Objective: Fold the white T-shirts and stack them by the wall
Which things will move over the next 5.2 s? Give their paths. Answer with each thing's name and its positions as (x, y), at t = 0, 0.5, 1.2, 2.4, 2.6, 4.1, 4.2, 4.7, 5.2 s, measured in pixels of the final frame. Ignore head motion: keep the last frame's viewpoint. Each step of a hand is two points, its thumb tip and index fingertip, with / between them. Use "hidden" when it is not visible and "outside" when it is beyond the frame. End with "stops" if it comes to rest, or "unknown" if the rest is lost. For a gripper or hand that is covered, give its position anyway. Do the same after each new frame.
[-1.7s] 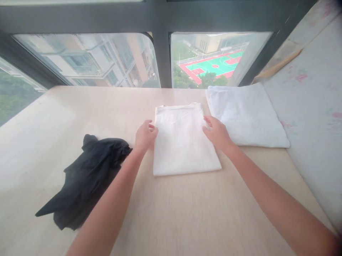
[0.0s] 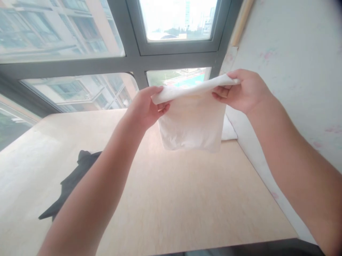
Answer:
white T-shirt: (192, 114) (209, 101) (207, 119) stops
black sleeveless shirt: (72, 183) (72, 183) (72, 183) (72, 183) (72, 183) (99, 187) (115, 188) (180, 189) (177, 194)
left hand: (164, 88)/(163, 88) (196, 112)/(193, 112) (196, 137)/(195, 139) (188, 185)/(192, 184) (188, 185)/(192, 184) (106, 186)/(102, 183) (121, 186)/(119, 182) (181, 190)/(184, 189) (153, 182)/(155, 176)
right hand: (227, 77)/(229, 76) (234, 105)/(235, 105) (229, 132)/(229, 135) (193, 179)/(189, 181) (193, 179)/(189, 181) (193, 179)/(189, 180) (193, 179)/(189, 180) (196, 177)/(192, 171) (199, 176)/(195, 170)

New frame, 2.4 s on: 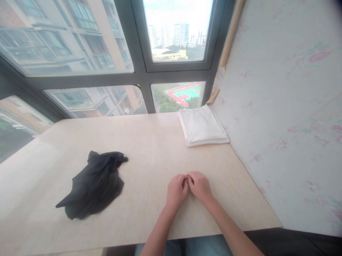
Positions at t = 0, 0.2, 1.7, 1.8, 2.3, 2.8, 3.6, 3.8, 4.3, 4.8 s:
black sleeveless shirt: (95, 185) (95, 185) (107, 182) (121, 183) (178, 184) stops
left hand: (186, 182)/(189, 181) (186, 182)/(189, 181) (113, 182)/(109, 180) (126, 182)/(124, 179) (179, 185)/(182, 185) (155, 177)/(157, 174) (157, 179)/(161, 176) (157, 179)/(160, 175) (157, 178)/(160, 174) (140, 180)/(146, 176)
right hand: (191, 177)/(187, 179) (191, 177)/(187, 180) (191, 177)/(187, 178) (191, 177)/(187, 178) (193, 175)/(189, 170) (196, 174)/(192, 169) (193, 176)/(189, 173) (194, 175)/(189, 172) (198, 169)/(202, 162) (210, 171)/(207, 166)

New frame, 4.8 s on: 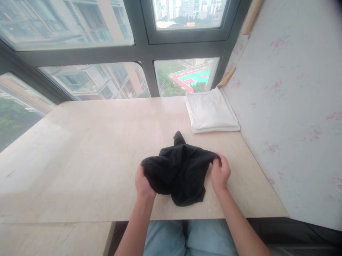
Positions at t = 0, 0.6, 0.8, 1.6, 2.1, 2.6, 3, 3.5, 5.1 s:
black sleeveless shirt: (181, 171) (176, 169) (177, 170) (181, 169) (178, 166) (179, 165) (171, 172) (176, 172) hidden
left hand: (143, 164)/(148, 160) (134, 178)/(129, 171) (138, 179)/(132, 171) (168, 171)/(169, 154) (153, 174)/(152, 161) (137, 161)/(135, 152) (202, 188)/(208, 181) (130, 194)/(131, 186) unknown
right hand: (215, 158)/(212, 153) (216, 161)/(215, 152) (216, 159)/(214, 153) (169, 170)/(169, 176) (224, 142)/(217, 139) unknown

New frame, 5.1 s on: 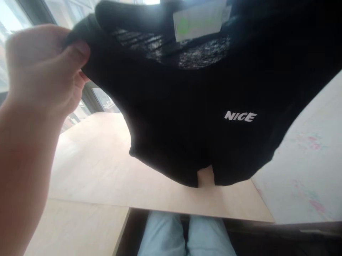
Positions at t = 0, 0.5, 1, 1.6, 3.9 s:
black sleeveless shirt: hidden hidden (182, 146) (191, 182) (193, 183)

